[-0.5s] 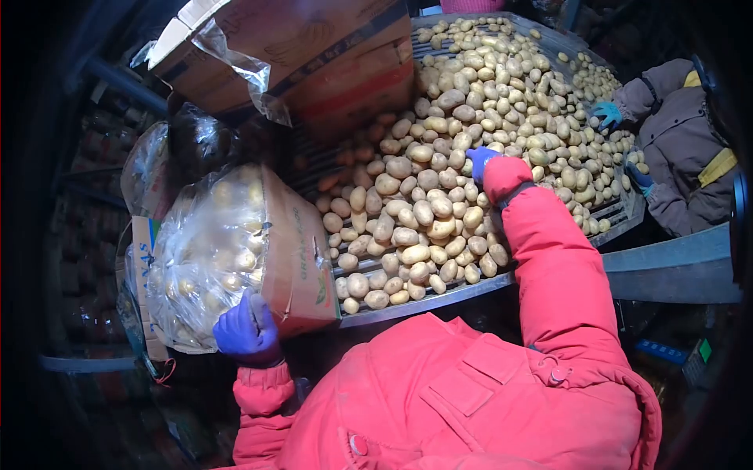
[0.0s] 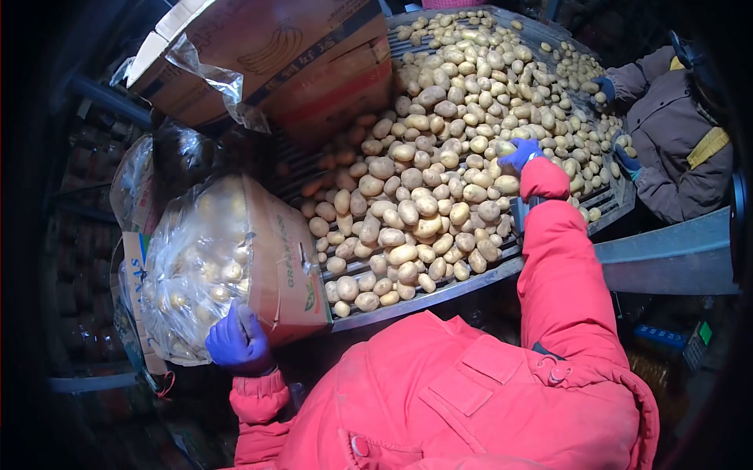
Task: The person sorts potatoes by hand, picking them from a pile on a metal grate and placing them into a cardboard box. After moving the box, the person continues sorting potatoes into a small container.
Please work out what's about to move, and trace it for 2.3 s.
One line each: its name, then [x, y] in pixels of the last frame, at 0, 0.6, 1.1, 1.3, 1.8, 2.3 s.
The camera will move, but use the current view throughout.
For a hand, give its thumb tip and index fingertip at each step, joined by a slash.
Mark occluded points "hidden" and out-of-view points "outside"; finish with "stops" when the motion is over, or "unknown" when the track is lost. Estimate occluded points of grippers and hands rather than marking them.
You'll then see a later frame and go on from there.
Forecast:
pale yellow-brown potato: [505, 149] [488, 222] [515, 387] hidden hidden hidden
left hand: [244, 308]/[233, 301] [246, 316]/[239, 309] [251, 320]/[242, 312] [250, 322]/[242, 314] [249, 317]/[239, 309] [247, 315]/[237, 308]
right hand: [499, 162]/[513, 142] [476, 241]/[480, 213] [512, 396]/[514, 394] [523, 362]/[526, 359] [499, 189]/[508, 175] [493, 188]/[498, 178]

